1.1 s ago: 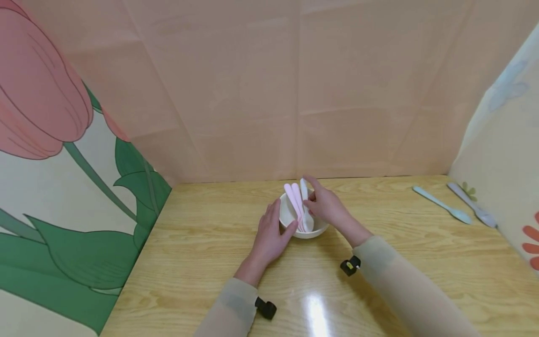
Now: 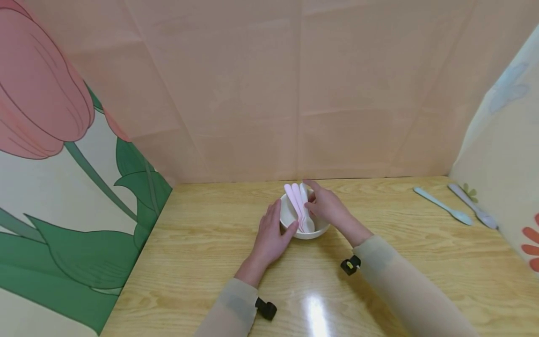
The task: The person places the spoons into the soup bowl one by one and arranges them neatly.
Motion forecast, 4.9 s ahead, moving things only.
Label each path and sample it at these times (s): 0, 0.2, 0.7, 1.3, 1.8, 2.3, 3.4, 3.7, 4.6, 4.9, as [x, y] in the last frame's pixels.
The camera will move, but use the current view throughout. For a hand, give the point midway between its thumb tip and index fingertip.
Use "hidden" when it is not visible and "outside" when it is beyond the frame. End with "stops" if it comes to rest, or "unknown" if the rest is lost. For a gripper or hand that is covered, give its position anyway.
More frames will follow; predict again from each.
right hand: [314, 192] [315, 191] [322, 189] [340, 187] [361, 187] [381, 185] [424, 183] [435, 185] [450, 192] [450, 193]

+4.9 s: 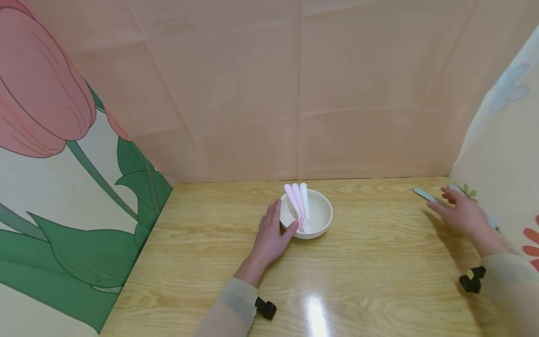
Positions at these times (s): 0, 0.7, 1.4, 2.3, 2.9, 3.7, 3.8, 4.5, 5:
light blue plastic spoon: [442, 205] [443, 206] [437, 211] [433, 213] [434, 212] [437, 211] [437, 211] [436, 211] [428, 204]
right hand: [449, 193] [444, 199] [445, 202] [445, 206] [444, 205] [447, 205] [447, 205] [446, 204] [437, 196]

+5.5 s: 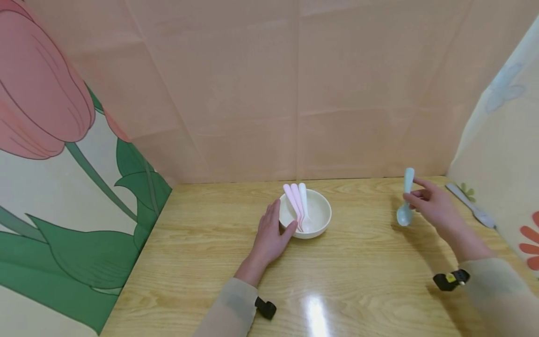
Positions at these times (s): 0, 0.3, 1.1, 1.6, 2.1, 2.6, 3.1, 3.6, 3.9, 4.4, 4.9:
light blue plastic spoon: [407, 197] [393, 196] [355, 193] [336, 193] [323, 195] [314, 199] [312, 203] stops
right hand: [418, 186] [405, 182] [370, 175] [349, 175] [335, 178] [326, 182] [323, 186] [322, 188] stops

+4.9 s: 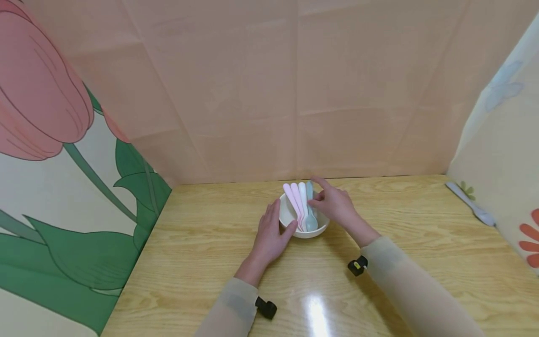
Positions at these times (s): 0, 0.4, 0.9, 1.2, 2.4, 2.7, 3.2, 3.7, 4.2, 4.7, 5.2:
right hand: [320, 190] [320, 191] [322, 191] [326, 189] [373, 178] [390, 177] [422, 178] [444, 179] [458, 184] [464, 191] [464, 195]

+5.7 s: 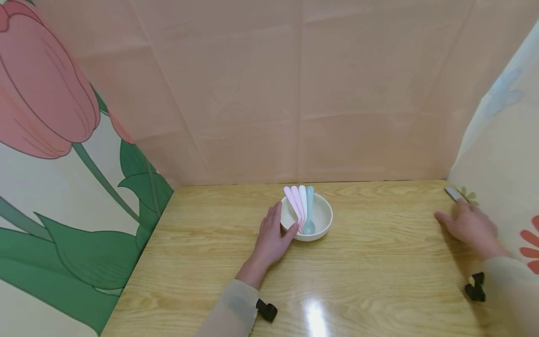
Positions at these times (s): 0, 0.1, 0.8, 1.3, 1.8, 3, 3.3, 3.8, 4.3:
gray-lavender plastic spoon: [467, 209] [465, 209] [453, 214] [439, 213] [426, 211] [417, 211] [412, 210] [396, 203] [378, 199]
right hand: [459, 205] [458, 204] [460, 205] [452, 206] [438, 206] [424, 204] [420, 200] [408, 189] [392, 185]

